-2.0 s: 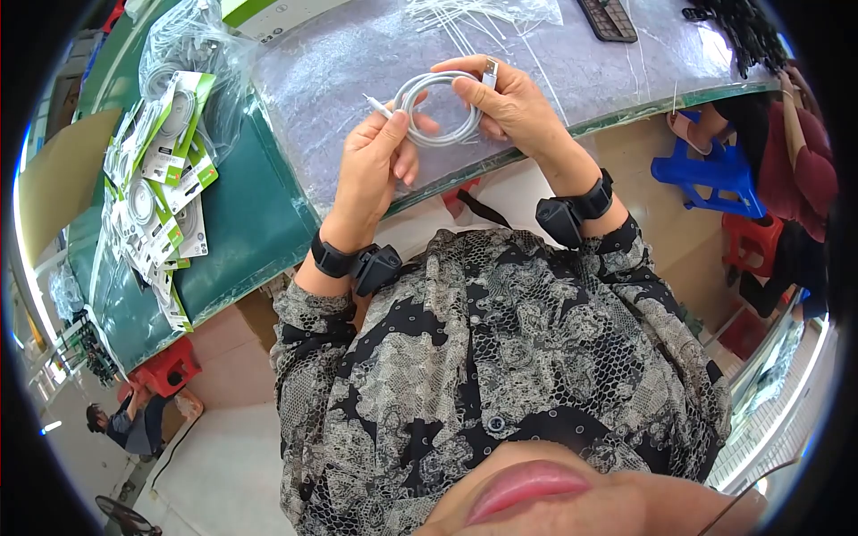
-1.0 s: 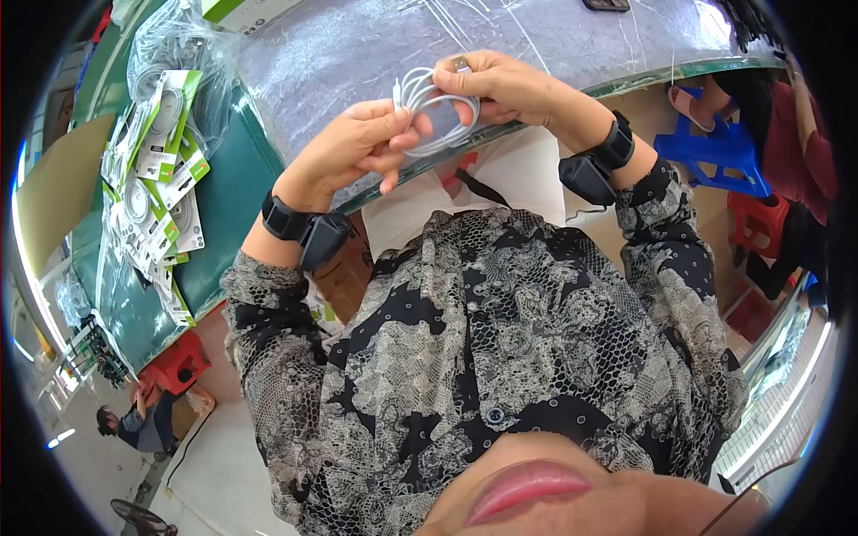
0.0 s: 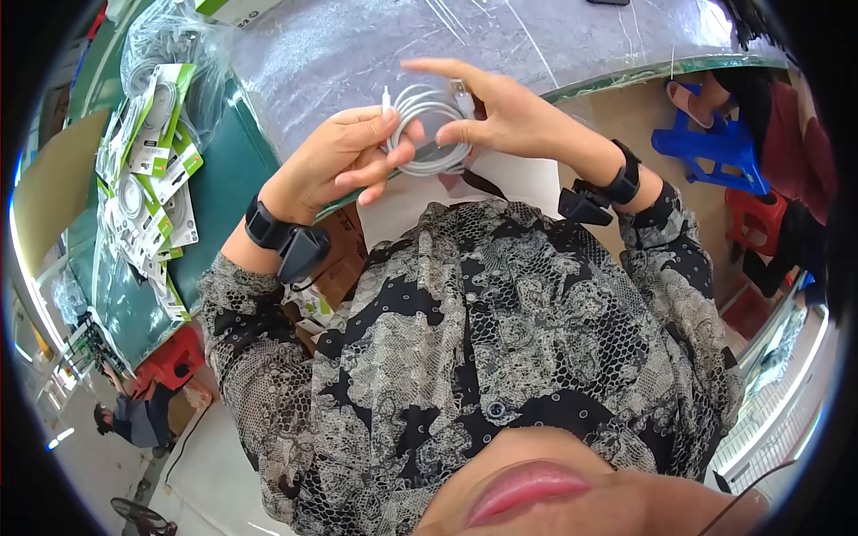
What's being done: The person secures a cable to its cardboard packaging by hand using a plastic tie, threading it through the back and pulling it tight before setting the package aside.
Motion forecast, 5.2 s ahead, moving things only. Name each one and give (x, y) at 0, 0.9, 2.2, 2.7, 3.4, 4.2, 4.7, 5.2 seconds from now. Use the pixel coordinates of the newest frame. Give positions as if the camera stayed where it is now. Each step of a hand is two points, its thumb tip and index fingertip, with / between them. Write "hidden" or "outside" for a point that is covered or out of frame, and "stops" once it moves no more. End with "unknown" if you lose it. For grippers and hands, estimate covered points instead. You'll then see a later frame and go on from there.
coiled white USB cable: (429, 129) (427, 140) (408, 15) outside (331, 9) (355, 38) (293, 71) (296, 75)
green and white packaging card: hidden hidden outside outside (325, 11) (359, 39) (323, 63) (322, 68)
left hand: (392, 108)/(417, 138) (404, 167)/(425, 190) (311, 7)/(323, 18) outside (339, 56)/(333, 29) (373, 65)/(357, 35) (305, 95)/(287, 70) (308, 98)/(290, 76)
right hand: (438, 120)/(423, 83) (444, 139)/(414, 136) (446, 23)/(423, 23) (416, 7)/(400, 9) (380, 14)/(375, 14) (422, 61)/(397, 57) (430, 19)/(425, 8) outside

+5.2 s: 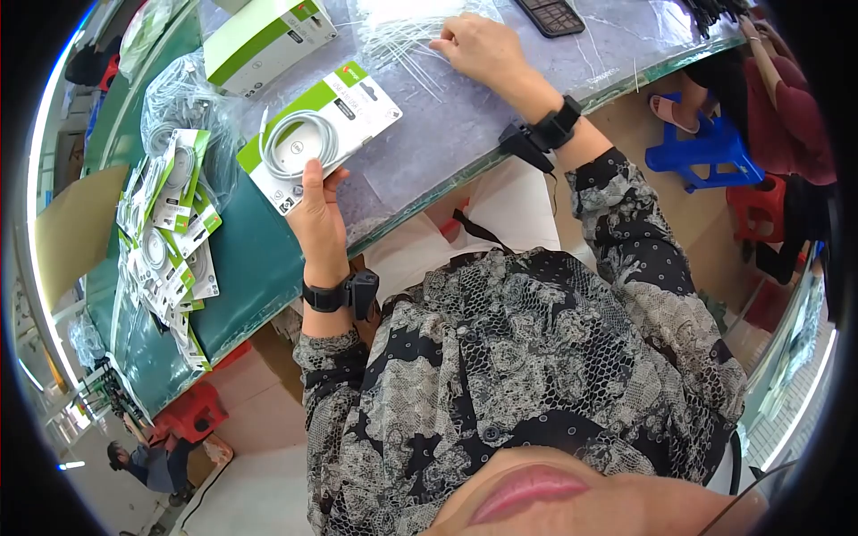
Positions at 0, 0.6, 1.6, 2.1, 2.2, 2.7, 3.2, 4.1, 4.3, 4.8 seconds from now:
coiled white USB cable: (299, 143) (320, 102) (342, 97) (341, 97) (341, 97) (337, 101) (369, 106) (393, 113) (407, 109) (402, 113)
green and white packaging card: (319, 137) (364, 88) (387, 75) (385, 75) (385, 76) (376, 80) (438, 91) (421, 116) (418, 117) (414, 117)
white plastic zip tie: hidden (459, 110) (430, 119) (417, 123) (415, 123) (408, 138) (374, 144) (457, 184) (458, 187) (455, 194)
left hand: (311, 163)/(294, 144) (314, 120)/(328, 101) (328, 119)/(355, 96) (327, 119)/(353, 94) (329, 119)/(353, 95) (325, 124)/(347, 107) (359, 132)/(397, 112) (408, 147)/(410, 120) (415, 153)/(412, 120) (414, 149)/(402, 120)
right hand: (442, 42)/(451, 39) (490, 114)/(490, 108) unknown

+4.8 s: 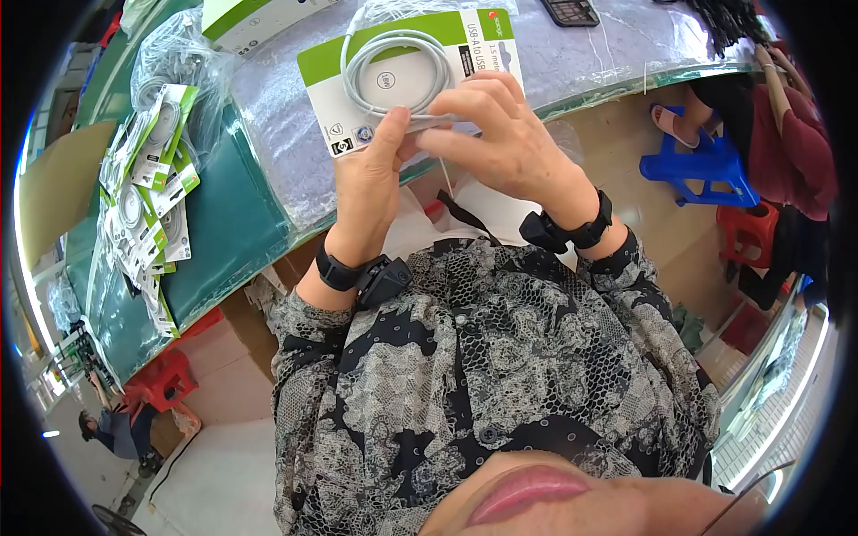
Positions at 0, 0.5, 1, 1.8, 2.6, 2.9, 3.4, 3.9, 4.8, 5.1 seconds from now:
coiled white USB cable: (397, 75) (422, 79) (519, 120) (353, 41) (565, 215) (557, 241) (572, 257) (536, 151) (420, 79) (425, 85)
green and white packaging card: (409, 78) (404, 72) (463, 118) (357, 47) (492, 136) (493, 140) (511, 154) (484, 134) (420, 76) (416, 79)
white plastic zip tie: (444, 166) (457, 151) (450, 123) (438, 76) hidden hidden hidden hidden (465, 97) (444, 101)
left hand: (405, 114)/(397, 84) (422, 125)/(400, 97) (447, 152)/(425, 110) (362, 77)/(366, 53) (449, 146)/(451, 122) (451, 150)/(451, 125) (461, 157)/(464, 134) (445, 143)/(439, 118) (418, 114)/(409, 84) (415, 120)/(402, 88)
right hand: (456, 138)/(435, 130) (450, 136)/(446, 127) (458, 132)/(458, 121) (429, 79)/(427, 71) (431, 186)/(410, 148) (439, 192)/(419, 160) (454, 201)/(428, 182) (462, 177)/(459, 146) (465, 116)/(469, 103) (454, 108)/(457, 99)

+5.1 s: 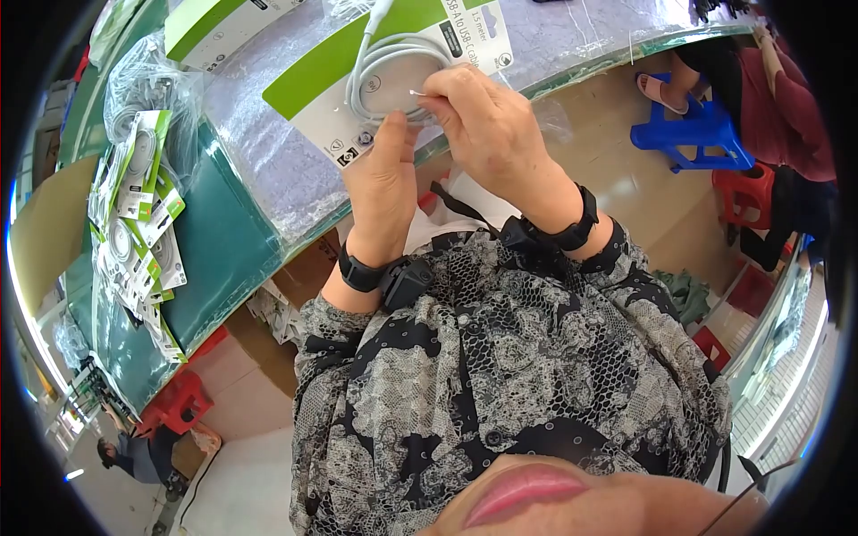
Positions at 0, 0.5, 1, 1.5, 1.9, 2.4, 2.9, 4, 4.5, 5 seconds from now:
coiled white USB cable: (399, 79) (389, 76) (371, 70) (371, 74) (388, 80) (380, 72) (384, 81) (389, 61) (417, 115) (405, 95)
green and white packaging card: (389, 74) (381, 72) (363, 73) (357, 77) (361, 83) (360, 82) (408, 76) (432, 68) (422, 101) (386, 87)
white plastic zip tie: (421, 94) (411, 87) (390, 79) (396, 95) (396, 93) (411, 107) (424, 118) (458, 103) hidden hidden
left hand: (393, 117)/(375, 85) (384, 110)/(368, 79) (374, 106)/(347, 78) (374, 109)/(346, 83) (393, 114)/(366, 95) (385, 109)/(359, 89) (385, 117)/(376, 82) (379, 113)/(393, 88) (354, 120)/(375, 94) (370, 117)/(369, 98)
right hand: (432, 100)/(434, 90) (419, 97)/(424, 86) (417, 91)/(410, 79) (421, 101)/(414, 92) (420, 95)/(414, 82) (414, 84)/(411, 75) (427, 96)/(421, 79) (436, 96)/(435, 66) (464, 74)/(438, 63) (418, 143)/(410, 114)

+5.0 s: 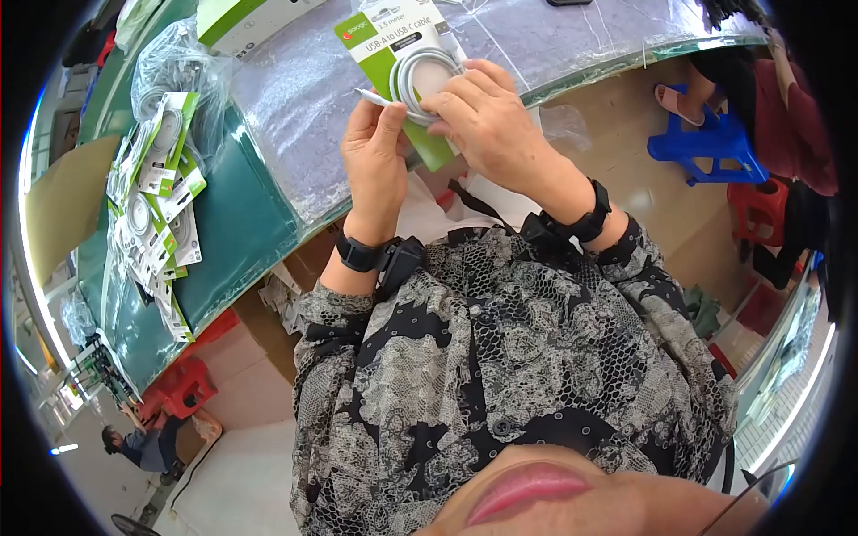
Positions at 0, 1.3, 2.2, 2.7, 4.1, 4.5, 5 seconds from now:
coiled white USB cable: (426, 84) (442, 83) (455, 94) (450, 77) (453, 98) (466, 103) (460, 105)
green and white packaging card: (409, 76) (434, 80) (427, 96) (430, 81) (437, 93) stops
left hand: (393, 103)/(393, 87) (402, 99)/(398, 81) (431, 124)/(409, 88) (427, 109)/(414, 82) (428, 105)/(421, 91) stops
right hand: (437, 130)/(430, 101) (449, 120)/(445, 105) (491, 72)/(474, 27) (492, 74)/(487, 39) (464, 118)/(474, 113) (476, 84)/(468, 66) (466, 82)/(452, 65)

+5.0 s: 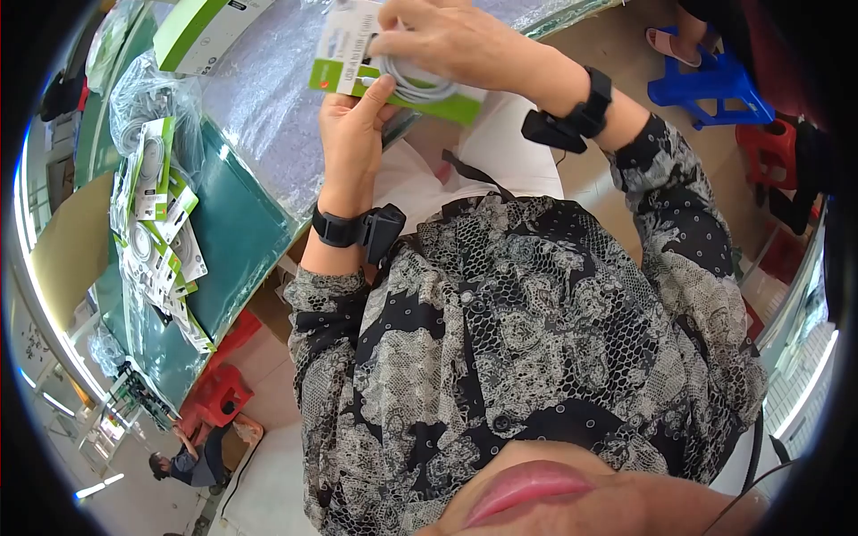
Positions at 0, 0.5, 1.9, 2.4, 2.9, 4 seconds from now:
coiled white USB cable: (417, 72) (414, 66) (392, 53) (391, 55) (404, 59) (390, 49)
green and white packaging card: (395, 64) (403, 63) (384, 48) (385, 47) (397, 48) (366, 39)
left hand: (384, 79)/(380, 61) (375, 78)/(371, 59) (405, 79)/(390, 56) (406, 78)/(390, 56) (413, 81)/(398, 61) (371, 77)/(367, 54)
right hand: (414, 46)/(394, 33) (409, 19)/(392, 8) outside/(411, 8) (403, 14)/(388, 1) (406, 23)/(389, 12) (426, 63)/(430, 52)

